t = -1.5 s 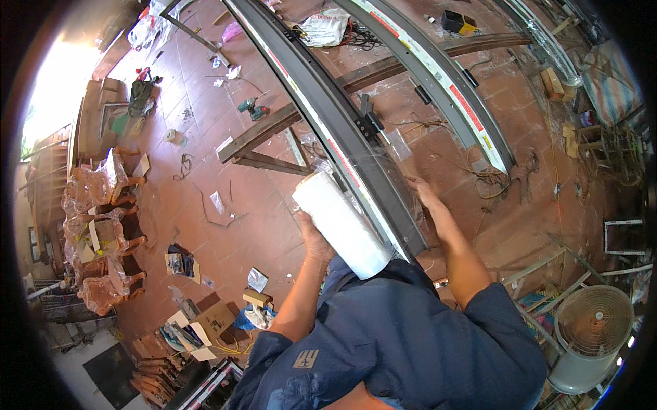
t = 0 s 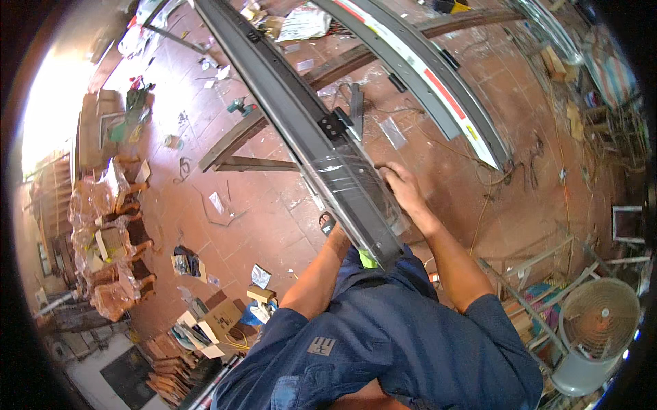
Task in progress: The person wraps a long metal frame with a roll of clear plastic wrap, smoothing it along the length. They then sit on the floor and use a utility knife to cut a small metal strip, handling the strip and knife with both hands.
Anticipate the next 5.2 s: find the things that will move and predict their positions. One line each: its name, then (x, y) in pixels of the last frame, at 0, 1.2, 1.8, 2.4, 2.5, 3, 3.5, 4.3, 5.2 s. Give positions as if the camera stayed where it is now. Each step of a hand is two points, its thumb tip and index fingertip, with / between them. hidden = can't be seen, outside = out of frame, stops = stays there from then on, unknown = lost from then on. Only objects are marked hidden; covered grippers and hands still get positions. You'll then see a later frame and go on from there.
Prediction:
roll of clear plastic wrap: hidden (389, 179) (405, 165) (417, 165) (419, 164) (417, 169) (404, 177) (330, 205) (350, 215)
left hand: (355, 187)/(372, 188) (408, 215)/(396, 192) (408, 212)/(395, 188) (384, 164)/(366, 128) (382, 161)/(357, 123) (374, 161)/(366, 138) (350, 142)/(329, 121) (307, 208)/(338, 193) (319, 202)/(347, 198)
right hand: (382, 168)/(379, 170) (382, 173)/(378, 169) (427, 142)/(404, 148) (429, 155)/(408, 153) (430, 156)/(411, 152) (425, 167)/(411, 141) (408, 179)/(406, 140) (342, 257)/(325, 217) (413, 222)/(389, 217)

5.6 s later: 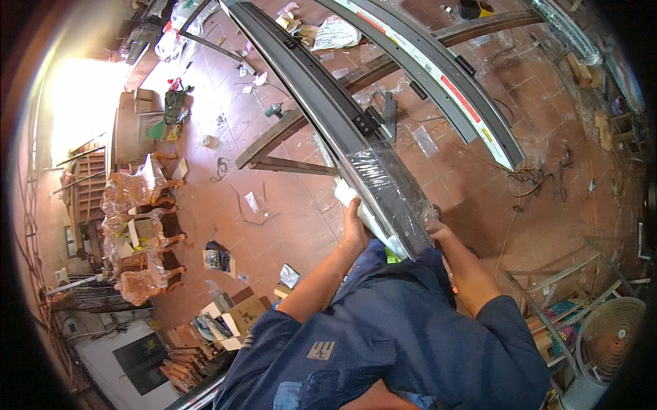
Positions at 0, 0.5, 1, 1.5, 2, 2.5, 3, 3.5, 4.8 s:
roll of clear plastic wrap: (361, 213) (420, 230) (413, 218) (406, 216) (401, 216) (362, 203) (367, 208) hidden (443, 185)
left hand: (357, 197)/(361, 193) (374, 200)/(387, 200) (357, 190)/(365, 189) (393, 194)/(388, 190) (379, 237)/(379, 227) (395, 244)/(397, 239) (398, 241)/(399, 244) (394, 244)/(399, 253) (375, 186)/(387, 183)
right hand: (407, 214)/(398, 212) (410, 207)/(399, 200) (412, 214)/(401, 211) (407, 224)/(401, 208) (403, 220)/(394, 210) (416, 227)/(415, 215) (413, 222)/(409, 218) (399, 224)/(400, 219) (445, 193)/(450, 173)

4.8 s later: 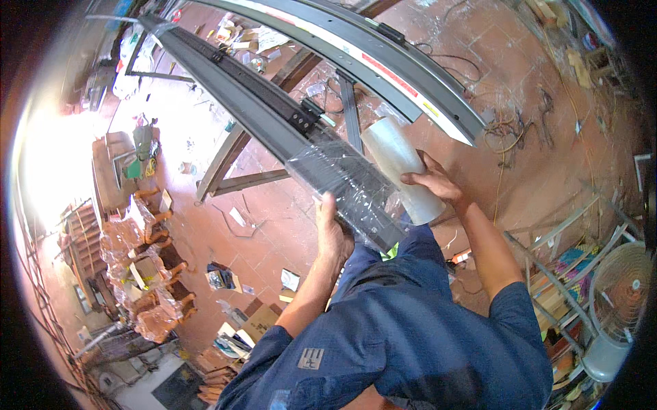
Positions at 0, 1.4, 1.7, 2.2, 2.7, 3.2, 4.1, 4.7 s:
roll of clear plastic wrap: (402, 170) (367, 210) (331, 238) (336, 230) (351, 212) (356, 196) (387, 157) (382, 158)
left hand: (321, 194)/(338, 183) (334, 194)/(329, 181) (299, 220)/(342, 192) (300, 225)/(332, 202) (327, 205)/(343, 193) (342, 185)/(346, 180) (316, 188)/(344, 174) (319, 205)/(332, 193)
right hand: (404, 180)/(409, 154) (361, 218)/(373, 152) (329, 246)/(322, 193) (339, 235)/(327, 184) (357, 222)/(366, 170) (420, 165)/(419, 173) (407, 164)/(396, 158) (401, 167)/(392, 136)

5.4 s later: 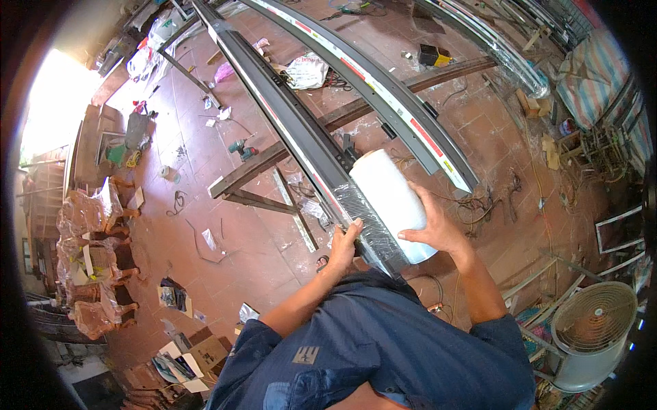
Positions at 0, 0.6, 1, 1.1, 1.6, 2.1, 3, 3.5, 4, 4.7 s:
roll of clear plastic wrap: (393, 206) (365, 226) (342, 237) (340, 240) (324, 241) (314, 249) (344, 243) (347, 240) (368, 231) (333, 272)
left hand: (356, 221)/(355, 221) (351, 215)/(361, 219) (305, 211)/(339, 211) (311, 211)/(340, 208) (302, 215)/(325, 199) (284, 235)/(315, 218) (348, 234)/(343, 230) (349, 229)/(346, 231) (373, 225)/(363, 236) (323, 266)/(335, 265)
right hand: (402, 234)/(412, 184) (352, 231)/(371, 174) (332, 234)/(334, 201) (345, 244)/(343, 217) (385, 271)/(379, 260) (384, 271)/(381, 262) (360, 230)/(361, 185) (363, 231)/(365, 184) (374, 236)/(378, 190) (366, 233)/(347, 193)

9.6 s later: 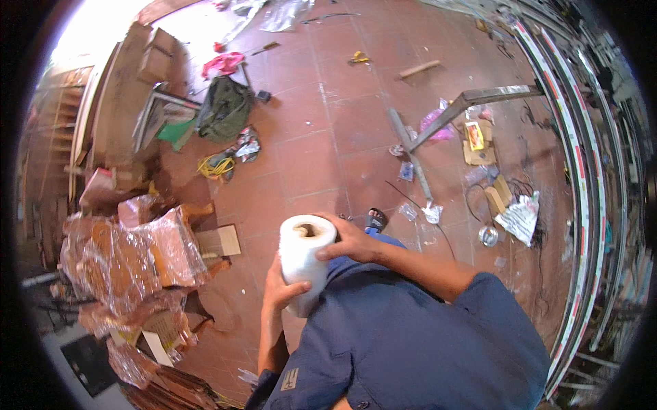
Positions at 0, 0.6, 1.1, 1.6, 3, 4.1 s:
roll of clear plastic wrap: (305, 262) (266, 112) (250, 64) (216, 86) (266, 85) (264, 85)
left hand: (310, 284)/(293, 246) (272, 121)/(271, 102) (257, 63)/(252, 61) (210, 79)/(215, 94) (256, 96)/(273, 91) (254, 95)/(271, 90)
right hand: (318, 257)/(305, 220) (290, 84)/(296, 84) (265, 33)/(271, 45) (235, 50)/(240, 53) (242, 104)/(242, 104) (250, 92)/(252, 94)

